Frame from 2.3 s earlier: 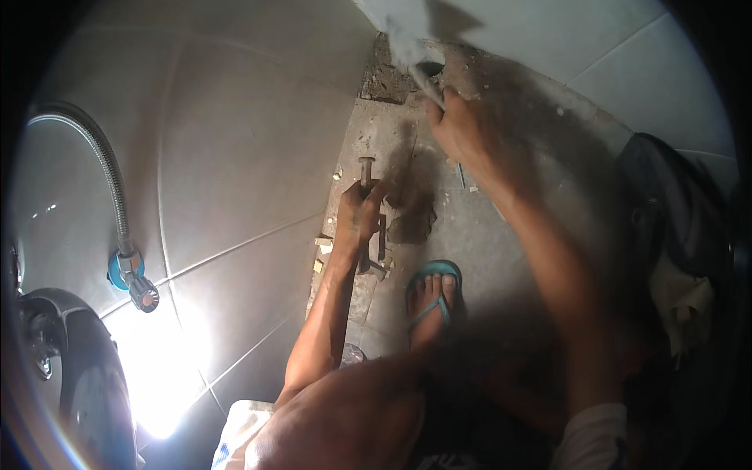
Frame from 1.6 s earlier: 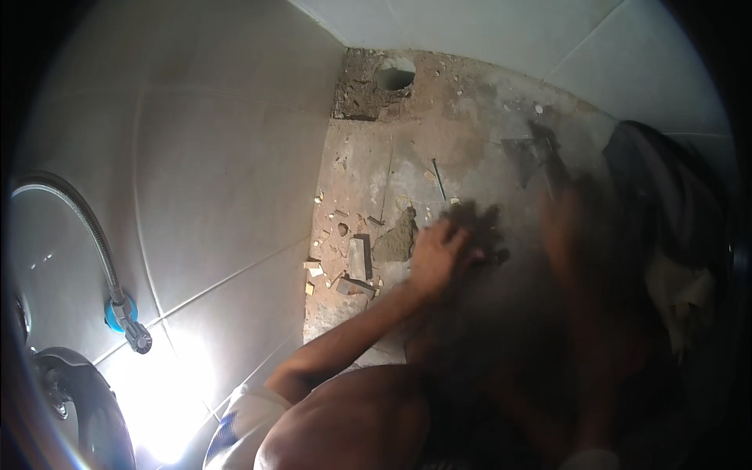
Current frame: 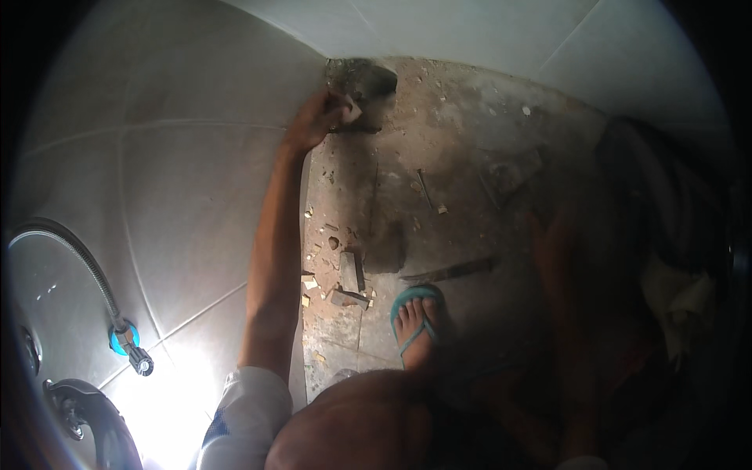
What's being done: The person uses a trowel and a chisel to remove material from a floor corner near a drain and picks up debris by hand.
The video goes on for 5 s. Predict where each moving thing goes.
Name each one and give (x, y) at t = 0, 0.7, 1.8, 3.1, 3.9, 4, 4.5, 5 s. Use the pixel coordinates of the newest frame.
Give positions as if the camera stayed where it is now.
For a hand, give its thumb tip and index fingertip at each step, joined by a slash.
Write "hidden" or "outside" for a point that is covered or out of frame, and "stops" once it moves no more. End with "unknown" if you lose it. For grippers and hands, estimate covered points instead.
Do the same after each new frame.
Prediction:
broken mortar fragments: (350, 109) hidden hidden hidden hidden hidden (321, 174) (325, 211)
left hand: (343, 116)/(342, 110) (366, 110)/(381, 93) (334, 132)/(319, 114) (351, 180)/(350, 168) (354, 143)/(348, 132) (350, 140)/(348, 132) (334, 182)/(331, 170) (334, 199)/(335, 197)
right hand: (530, 216)/(557, 207) (509, 187)/(532, 162) (337, 118)/(333, 113) (363, 172)/(362, 168) (368, 124)/(361, 123) (370, 122)/(363, 122) (370, 162)/(369, 152) (378, 174)/(375, 171)

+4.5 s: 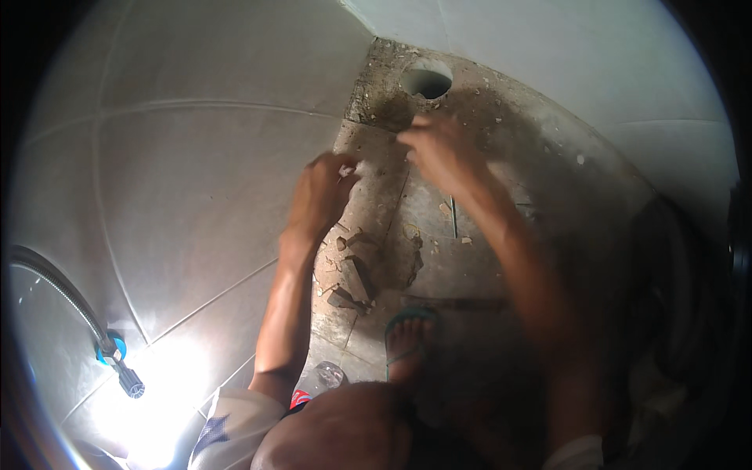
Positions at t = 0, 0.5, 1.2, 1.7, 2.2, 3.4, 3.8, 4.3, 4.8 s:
steel chisel: (459, 303) (459, 303) (459, 303) (459, 303) (459, 303) (436, 275) (319, 85) (326, 89) (328, 87)
wooden-handled trowel-like hatchet: hidden hidden hidden hidden hidden (581, 296) (581, 296) (581, 267) (565, 261)
broken mortar fragments: (347, 170) (342, 208) (346, 171) (350, 142) hidden hidden hidden hidden hidden
left hand: (359, 183)/(358, 167) (355, 198)/(355, 195) (388, 123)/(379, 115) (349, 149)/(348, 139) (357, 104)/(356, 105) (429, 297)/(440, 268) (352, 93)/(336, 91) stops
right hand: (403, 170)/(403, 158) (408, 184)/(405, 179) (408, 123)/(408, 127) (407, 131)/(398, 129) (403, 125)/(400, 127) (449, 305)/(467, 297) (597, 261)/(607, 238) (569, 273)/(587, 260) (543, 270)/(562, 264)

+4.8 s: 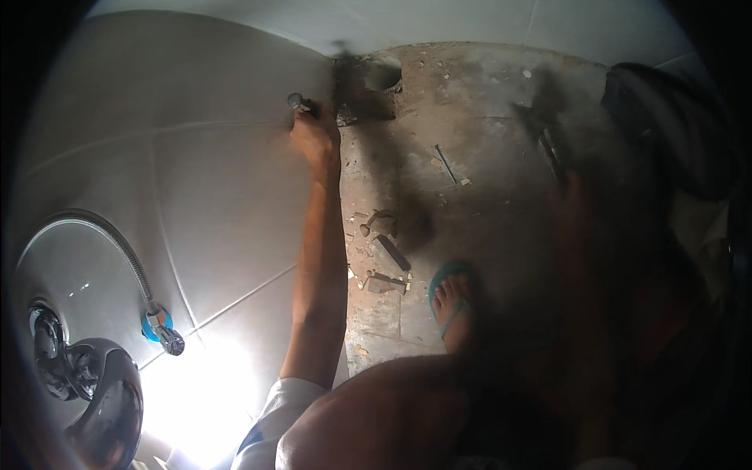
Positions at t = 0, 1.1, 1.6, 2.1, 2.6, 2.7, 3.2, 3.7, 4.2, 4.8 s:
steel chisel: (309, 108) (319, 112) (313, 107) (305, 105) (301, 105) (302, 101) (315, 98) (317, 96) (325, 92) (319, 98)
wooden-handled trowel-like hatchet: (552, 155) (326, 106) (322, 95) (314, 97) (360, 90) (478, 189) (402, 82) (348, 81) (346, 94) (361, 76)
left hand: (325, 105)/(317, 105) (329, 100)/(319, 100) (330, 97)/(309, 98) (332, 99)/(313, 98) (321, 98)/(318, 97) (334, 94)/(327, 92) (336, 101)/(327, 100) (337, 103)/(327, 99) (346, 94)/(333, 93) (341, 108)/(338, 104)
right hand: (548, 183)/(563, 172) (344, 127)/(363, 114) (339, 109)/(356, 94) (332, 107)/(349, 95) (354, 97)/(371, 97) (409, 81)/(425, 89) (399, 86)/(420, 93) (348, 107)/(373, 95) (347, 104)/(370, 93) (370, 88)/(391, 91)

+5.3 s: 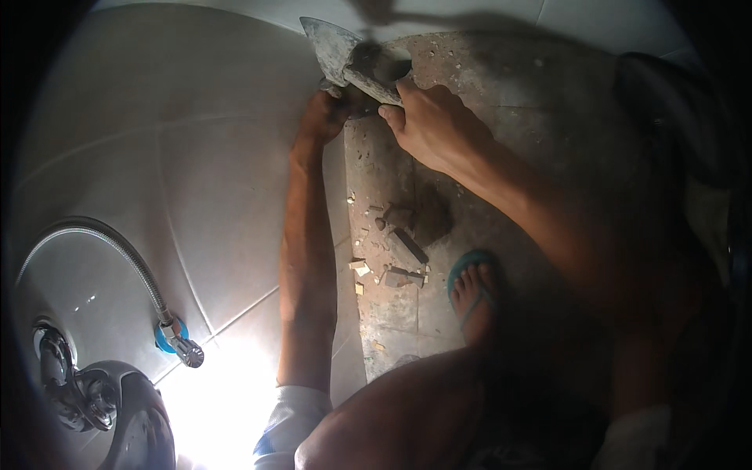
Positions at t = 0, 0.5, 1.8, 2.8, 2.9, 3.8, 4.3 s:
steel chisel: (335, 92) (325, 98) (334, 101) (318, 93) stops
wooden-handled trowel-like hatchet: (378, 89) (372, 70) (368, 105) (449, 83) (426, 74) (328, 65) (333, 63)
left hand: (352, 100)/(353, 94) (348, 103)/(347, 99) (351, 111)/(353, 94) (344, 97)/(335, 99) (341, 99)/(331, 100) (334, 91)/(323, 93) (338, 87)/(321, 89)
right hand: (377, 100)/(404, 93) (376, 89)/(401, 83) (374, 131)/(393, 115) (444, 104)/(462, 125) (423, 95)/(447, 112) (342, 95)/(367, 83) (344, 90)/(365, 78)

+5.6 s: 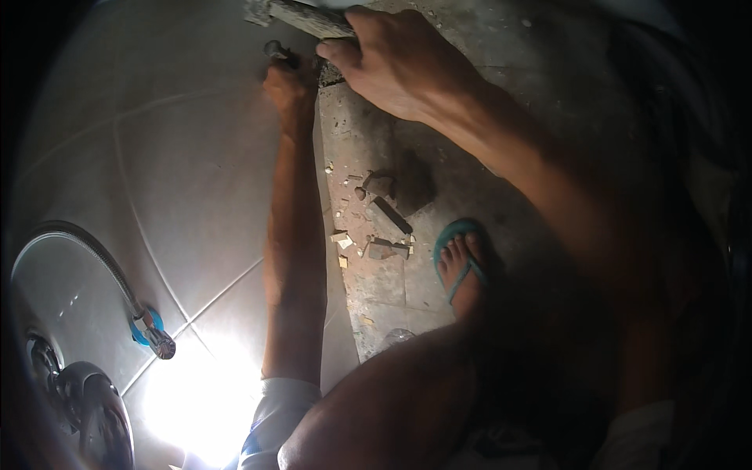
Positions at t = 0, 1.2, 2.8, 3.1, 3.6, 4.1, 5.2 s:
steel chisel: (284, 56) (290, 49) (297, 30) (294, 35) (285, 31) (286, 40) (285, 40)
wooden-handled trowel-like hatchet: (325, 22) (362, 16) outside (308, 13) (301, 4) outside (311, 14)
left hand: (303, 53)/(291, 60) (309, 47)/(296, 52) (322, 27)/(306, 36) (316, 28)/(299, 36) (311, 29)/(295, 34) (312, 32)/(302, 36) (309, 40)/(296, 43)
right hand: (327, 48)/(353, 40) (368, 25)/(395, 31) (329, 19)/(359, 13) (316, 23)/(341, 23) (312, 24)/(339, 18) (335, 6)/(365, 13) (335, 32)/(361, 32)

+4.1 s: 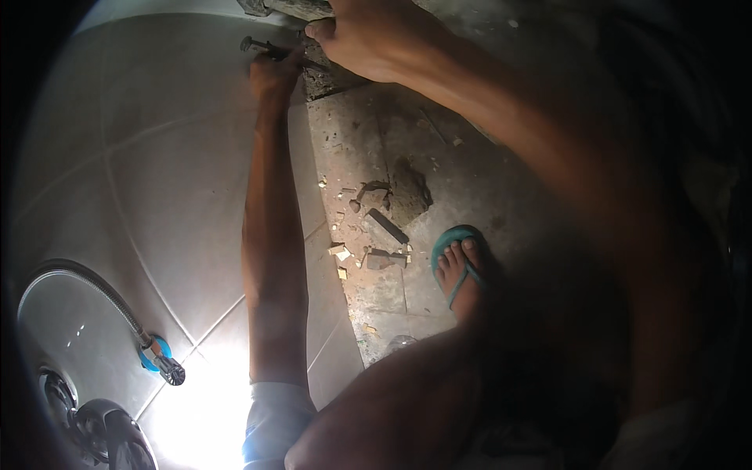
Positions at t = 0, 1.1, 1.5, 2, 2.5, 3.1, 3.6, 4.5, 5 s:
steel chisel: (276, 53) (275, 53) (271, 72) (283, 69) (281, 68) (282, 73) (285, 64) (278, 68) (283, 85)
wooden-handled trowel-like hatchet: (309, 8) (299, 29) (341, 22) (292, 23) (290, 46) (358, 30) (325, 35) (294, 50) (314, 83)
left hand: (301, 44)/(291, 48) (299, 53)/(286, 56) (294, 68)/(287, 68) (300, 70)/(292, 74) (303, 67)/(293, 73) (303, 80)/(297, 77) (310, 74)/(306, 73) (299, 68)/(297, 71) (306, 79)/(301, 73)
right hand: (323, 21)/(353, 25) (325, 48)/(350, 45) (342, 38)/(369, 42) (308, 25)/(343, 38) (306, 76)/(335, 66) (348, 47)/(368, 53) (326, 60)/(362, 63) (314, 73)/(330, 50) (322, 102)/(347, 87)

